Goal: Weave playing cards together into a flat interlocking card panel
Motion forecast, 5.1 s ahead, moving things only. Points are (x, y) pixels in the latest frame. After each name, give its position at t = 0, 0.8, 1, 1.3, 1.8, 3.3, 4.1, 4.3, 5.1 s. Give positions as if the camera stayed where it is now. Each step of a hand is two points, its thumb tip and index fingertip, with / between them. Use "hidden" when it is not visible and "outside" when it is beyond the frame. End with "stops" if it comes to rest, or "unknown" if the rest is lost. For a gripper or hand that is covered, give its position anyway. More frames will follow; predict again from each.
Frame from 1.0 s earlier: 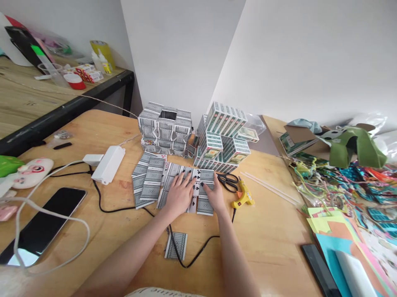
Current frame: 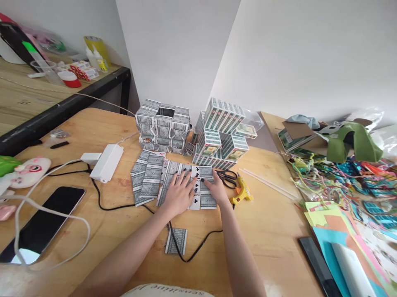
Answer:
folded playing card strip: (207, 187) (207, 188) (207, 188) (206, 188) (206, 188) (204, 189) (200, 188) (199, 188) (197, 189)
left hand: (195, 191)/(198, 178) (195, 190)/(199, 178) (195, 190)/(198, 177) (195, 190)/(198, 177) (195, 190)/(198, 177) (186, 181)/(189, 171) stops

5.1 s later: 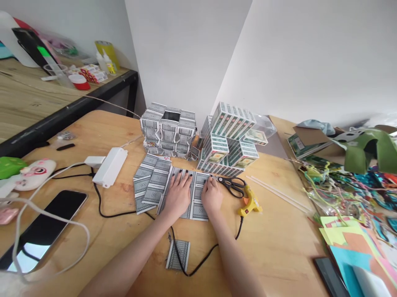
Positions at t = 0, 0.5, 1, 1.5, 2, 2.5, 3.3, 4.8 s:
left hand: (189, 188)/(194, 178) (189, 188)/(193, 178) (188, 188)/(192, 178) (189, 190)/(194, 179) (192, 192)/(195, 183) (191, 194)/(196, 182) (186, 235)/(194, 204) (177, 212)/(177, 209)
right hand: (207, 183)/(208, 177) (209, 188)/(211, 182) (204, 191)/(207, 184) (195, 189)/(196, 182) (204, 184)/(206, 182) (199, 183)/(201, 181) (213, 188)/(209, 196) (206, 201)/(205, 206)

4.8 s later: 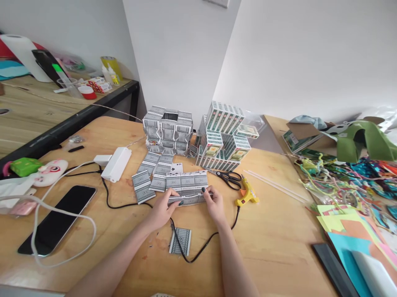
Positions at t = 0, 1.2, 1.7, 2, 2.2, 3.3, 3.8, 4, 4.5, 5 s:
woven playing card panel: (187, 187) (190, 183) (197, 173) (197, 174) (196, 173) (201, 183) (198, 186) (198, 191) (197, 196) (195, 189)
left hand: (178, 201)/(178, 199) (175, 188)/(172, 174) (187, 158)/(187, 146) (194, 162)/(197, 152) (193, 180)/(197, 154) (196, 169)/(189, 173) (199, 176)/(189, 180) (200, 182)/(188, 185) (200, 196)/(189, 191) (195, 173)/(192, 173)
right hand: (204, 190)/(204, 196) (208, 189)/(212, 182) (193, 181)/(198, 159) (195, 179)/(198, 158) (200, 181)/(200, 160) (206, 168)/(208, 163) (199, 176)/(199, 172) (198, 180)/(200, 178) (197, 188)/(198, 185) (203, 174)/(199, 167)

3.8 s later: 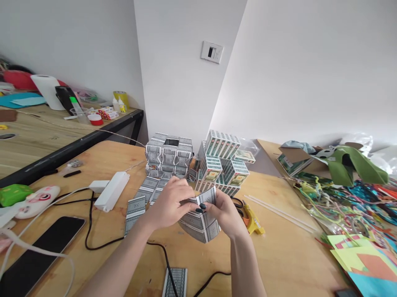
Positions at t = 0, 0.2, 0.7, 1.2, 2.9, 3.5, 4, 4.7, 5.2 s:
woven playing card panel: (200, 215) (201, 221) (201, 227) (198, 219) (188, 220) (198, 225) (197, 222) (193, 217) (198, 226)
folded playing card strip: (159, 189) (159, 189) (159, 189) (159, 189) (159, 189) (163, 192) (162, 196) (204, 230) (244, 223)
left hand: (201, 204)/(190, 208) (203, 211)/(190, 214) (203, 227)/(191, 222) (197, 200)/(194, 200) (168, 227)/(174, 225) (165, 206)/(168, 204) (166, 200)/(165, 192) (206, 216)/(194, 231) (223, 218)/(226, 221)
right hand: (201, 204)/(201, 199) (201, 208)/(202, 206) (200, 217)/(200, 214) (205, 201)/(201, 194) (213, 210)/(212, 202) (216, 225)/(211, 219) (214, 225)/(211, 218) (214, 225)/(207, 221) (249, 217)/(246, 212)

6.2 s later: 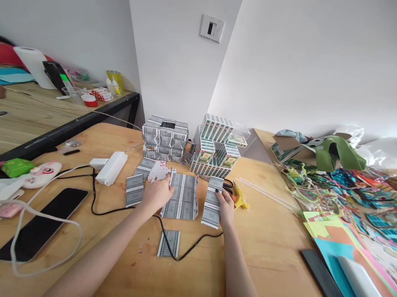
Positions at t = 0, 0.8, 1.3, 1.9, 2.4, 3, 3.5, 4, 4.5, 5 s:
woven playing card panel: (181, 196) (181, 197) (182, 197) (177, 198) (175, 197) (171, 195) stops
folded playing card strip: (213, 202) (206, 203) (210, 203) (207, 205) (206, 206) (206, 205) (206, 200) (207, 195) stops
left hand: (169, 187)/(170, 177) (171, 184)/(174, 171) (174, 188)/(177, 172) (166, 194)/(173, 185) (185, 212)/(189, 204) (188, 199)/(192, 189) stops
right hand: (217, 192)/(217, 186) (211, 191)/(210, 189) (215, 192)/(214, 192) (209, 192)/(206, 189) (206, 194)/(205, 189) (210, 191)/(213, 185) (210, 187)/(214, 178) (209, 183)/(211, 173) (207, 184)/(208, 173) (208, 184)/(208, 174)

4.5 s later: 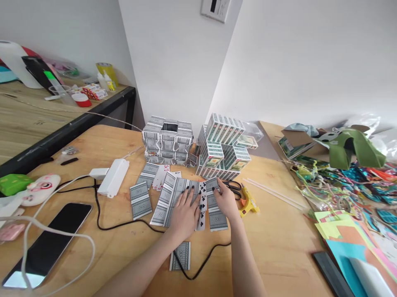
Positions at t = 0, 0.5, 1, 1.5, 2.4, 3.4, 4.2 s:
right hand: (216, 190)/(215, 177) (216, 189)/(215, 178) (216, 189)/(216, 177) (217, 190)/(217, 178) (218, 189)/(219, 178) (213, 197)/(220, 181) (216, 197)/(220, 185)

